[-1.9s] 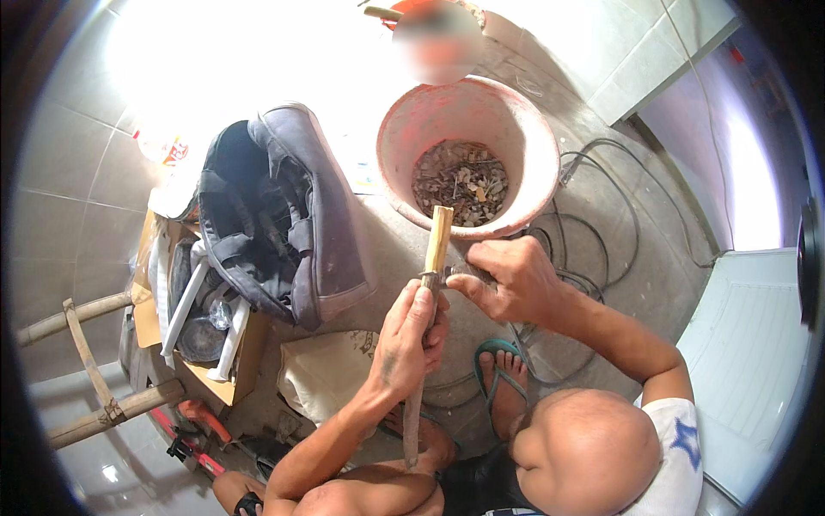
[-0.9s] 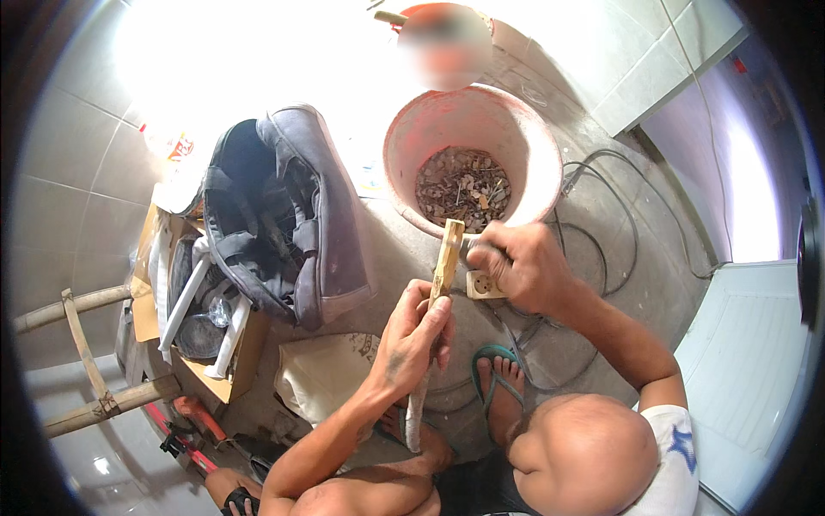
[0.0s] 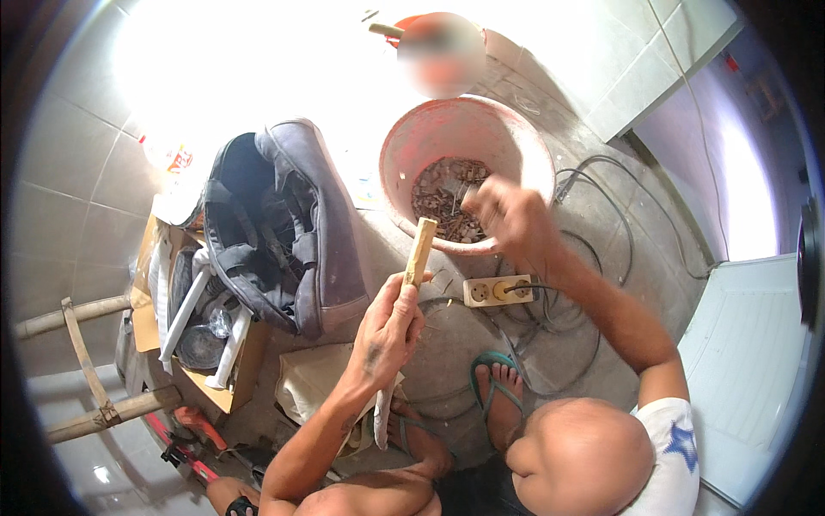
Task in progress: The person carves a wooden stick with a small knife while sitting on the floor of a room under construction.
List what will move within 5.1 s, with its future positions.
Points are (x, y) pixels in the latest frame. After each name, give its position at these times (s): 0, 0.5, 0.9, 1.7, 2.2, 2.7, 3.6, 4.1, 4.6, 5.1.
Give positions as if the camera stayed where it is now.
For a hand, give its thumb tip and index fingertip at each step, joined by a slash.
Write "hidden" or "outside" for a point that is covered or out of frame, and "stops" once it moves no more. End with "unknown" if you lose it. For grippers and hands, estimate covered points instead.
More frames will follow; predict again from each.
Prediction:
wooden stick with a carved end: (412, 277) (429, 290) (418, 289) (441, 291) (441, 272) (443, 256) (420, 284) (433, 278) (425, 269) (420, 277)
small knife: (470, 196) (457, 270) (490, 222) (473, 271) (509, 160) (464, 249) (503, 210) (461, 247) (454, 251) (471, 234)
left hand: (418, 290)/(427, 295) (431, 301)/(430, 304) (424, 299)/(427, 299) (446, 297)/(449, 305) (449, 278)/(444, 285) (436, 259)/(447, 275) (416, 287)/(430, 304) (419, 280)/(440, 302) (415, 266)/(444, 287) (413, 278)/(434, 293)
right hand: (474, 200)/(487, 205) (453, 278)/(466, 255) (489, 225)/(492, 225) (469, 282)/(488, 273) (507, 151)/(519, 169) (455, 260)/(479, 253) (501, 206)/(508, 209) (453, 253)/(482, 242) (452, 260)/(478, 261) (460, 248)/(480, 241)

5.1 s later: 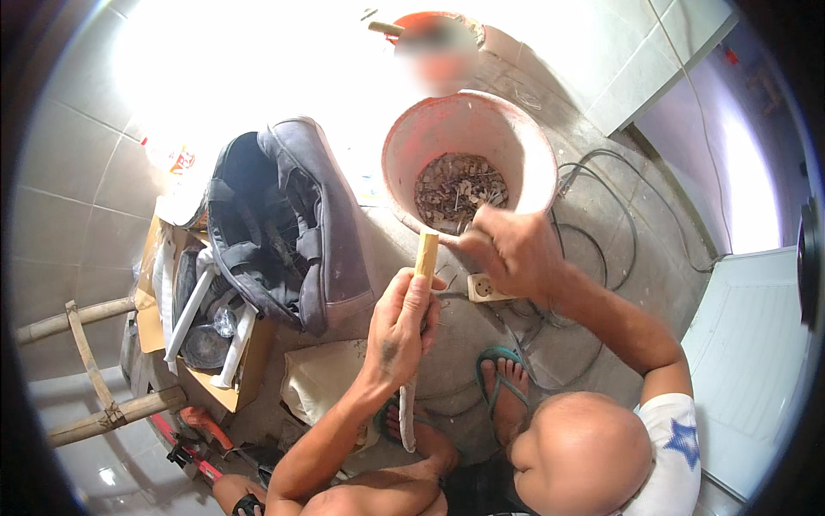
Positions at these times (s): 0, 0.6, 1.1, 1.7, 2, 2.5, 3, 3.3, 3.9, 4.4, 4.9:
wooden stick with a carved end: (424, 271) (423, 284) (433, 285) (425, 253) (414, 237) (428, 259) (430, 259) (419, 252) (411, 289) (424, 283) (420, 277)
small knife: (473, 228) (479, 234) (548, 145) (454, 214) (434, 212) (466, 228) (482, 158) (472, 207) (491, 204) (507, 161) (449, 257)
left hand: (417, 272)/(438, 287) (420, 290)/(447, 294) (429, 291)/(453, 304) (422, 260)/(444, 274) (409, 245)/(433, 261) (426, 264)/(446, 281) (429, 264)/(445, 287) (412, 258)/(432, 273) (402, 290)/(424, 307) (415, 296)/(436, 308) (412, 282)/(437, 297)
right hand: (463, 241)/(483, 235) (474, 245)/(494, 240) (545, 147)/(541, 150) (444, 220)/(473, 217) (433, 217)/(462, 205) (463, 240)/(488, 232) (497, 153)/(515, 157) (466, 221)/(493, 214) (482, 215)/(499, 207) (508, 156)/(522, 163) (439, 272)/(465, 254)

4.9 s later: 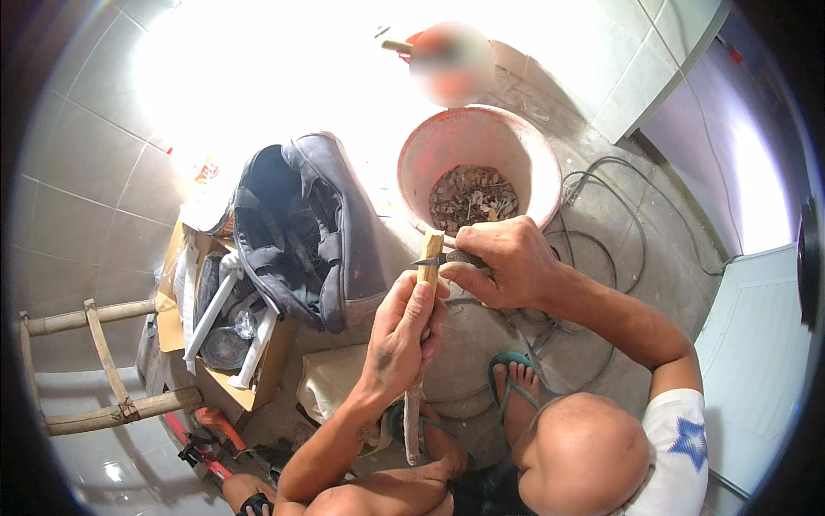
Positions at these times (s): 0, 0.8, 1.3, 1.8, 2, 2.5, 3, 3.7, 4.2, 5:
wooden stick with a carved end: (427, 276) (417, 286) (408, 272) (429, 264) (410, 275) (434, 257) (450, 260) (433, 238) (427, 285) (446, 279)
small knife: (454, 258) (443, 268) (494, 174) (471, 199) (567, 113) (467, 214) (476, 233) (494, 181) (591, 92) (558, 118)
left hand: (419, 280)/(443, 295) (413, 290)/(433, 306) (396, 275)/(424, 285) (423, 282)/(446, 288) (401, 285)/(427, 292) (432, 259)/(433, 265) (436, 255)/(466, 274) (419, 235)/(445, 255) (418, 272)/(441, 293) (441, 281)/(449, 302)
right hand: (445, 272)/(469, 256) (435, 275)/(464, 257) (491, 171)/(509, 175) (470, 202)/(485, 196) (564, 100)/(570, 119) (460, 227)/(488, 209) (464, 247)/(497, 240) (484, 190)/(509, 190) (583, 85)/(590, 116) (565, 114)/(568, 130)

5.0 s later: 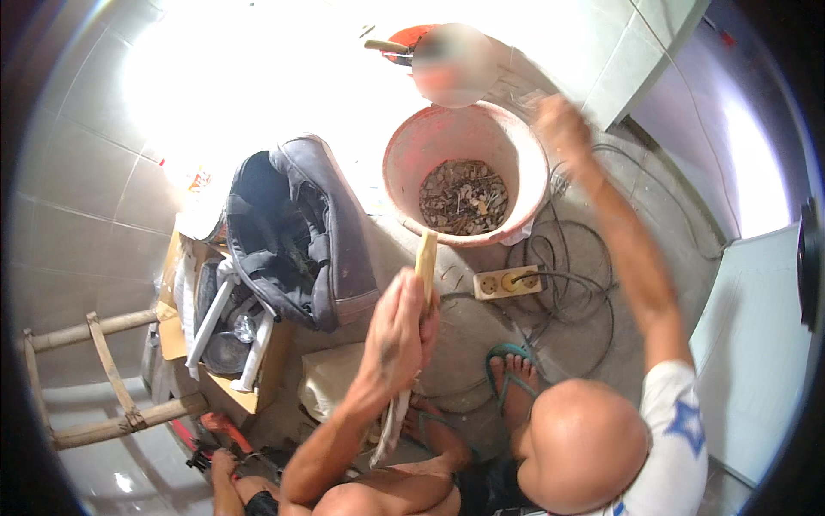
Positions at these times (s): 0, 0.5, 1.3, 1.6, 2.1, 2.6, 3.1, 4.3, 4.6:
wooden stick with a carved end: (424, 273) (417, 263) (411, 280) (408, 279) (419, 277) (417, 284) (417, 257) (414, 259) (413, 273)
small knife: (534, 108) (439, 242) (438, 252) (545, 113) (445, 249) (456, 259) (447, 213) (445, 227) (446, 236)
left hand: (418, 276)/(430, 297) (396, 251)/(430, 290) (400, 271)/(427, 304) (397, 279)/(420, 304) (410, 277)/(427, 298) (417, 288)/(426, 296) (416, 261)/(419, 274) (405, 263)/(428, 279) (411, 278)/(420, 293)
right hand: (540, 104)/(544, 119) (431, 259)/(455, 241) (432, 262)/(454, 238) (537, 127)/(539, 133) (439, 258)/(462, 238) (450, 268)/(474, 250) (438, 221)/(467, 205) (436, 242)/(461, 228) (436, 253)/(457, 224)

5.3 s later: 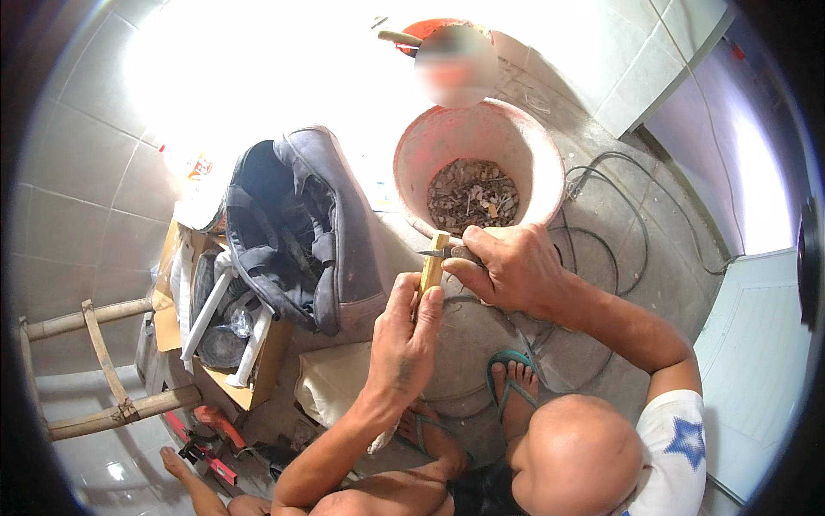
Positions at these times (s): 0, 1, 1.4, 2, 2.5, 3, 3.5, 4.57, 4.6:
wooden stick with a carved end: (429, 281) (416, 271) (421, 287) (408, 321) (418, 321) (396, 284) (407, 320) (415, 302) (417, 310)
small knife: (456, 253) (453, 226) (472, 235) (489, 245) (452, 295) (504, 168) (564, 122) (458, 232) (483, 186)
left hand: (433, 289)/(432, 292) (407, 279)/(432, 304) (414, 291)/(433, 309) (412, 330)/(414, 322) (422, 330)/(423, 319) (392, 288)/(411, 300) (399, 320)/(417, 339) (420, 316)/(419, 323) (421, 319)/(420, 327)
right hand: (445, 265)/(479, 253) (454, 231)/(477, 225) (466, 237)/(479, 232) (474, 265)/(500, 251) (443, 311)/(472, 279) (505, 167)/(508, 161) (537, 122)/(539, 120) (483, 215)/(501, 209) (501, 190)/(515, 189)

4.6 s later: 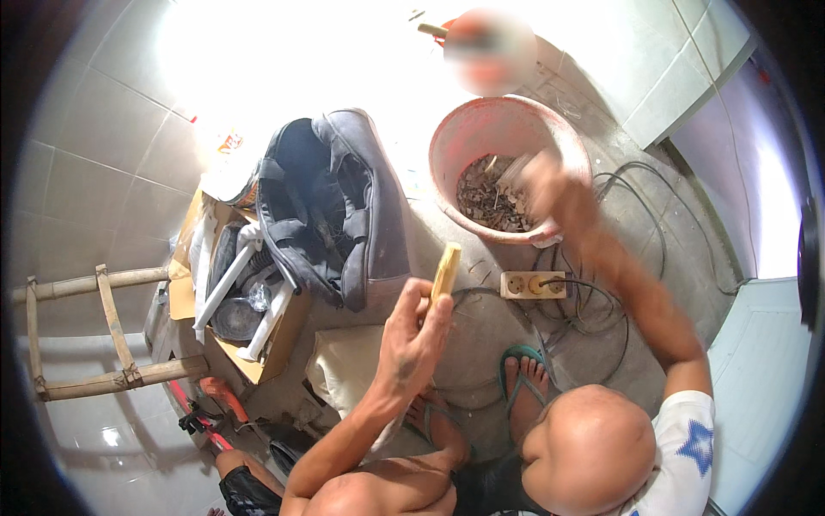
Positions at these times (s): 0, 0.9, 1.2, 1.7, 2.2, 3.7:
wooden stick with a carved end: (441, 288) (459, 264) (452, 272) (455, 259) (437, 283) (341, 298)
small knife: (513, 177) (496, 232) (484, 249) (493, 231) (566, 147) (494, 158)
left hand: (445, 296)/(442, 305) (461, 271)/(463, 272) (461, 277)/(456, 278) (451, 269)/(456, 269) (440, 291)/(433, 290) (358, 298)/(343, 285)
right hand: (530, 181)/(543, 182) (490, 241)/(523, 234) (477, 260)/(508, 250) (489, 239)/(512, 235) (564, 149)/(572, 161) (495, 157)/(499, 165)

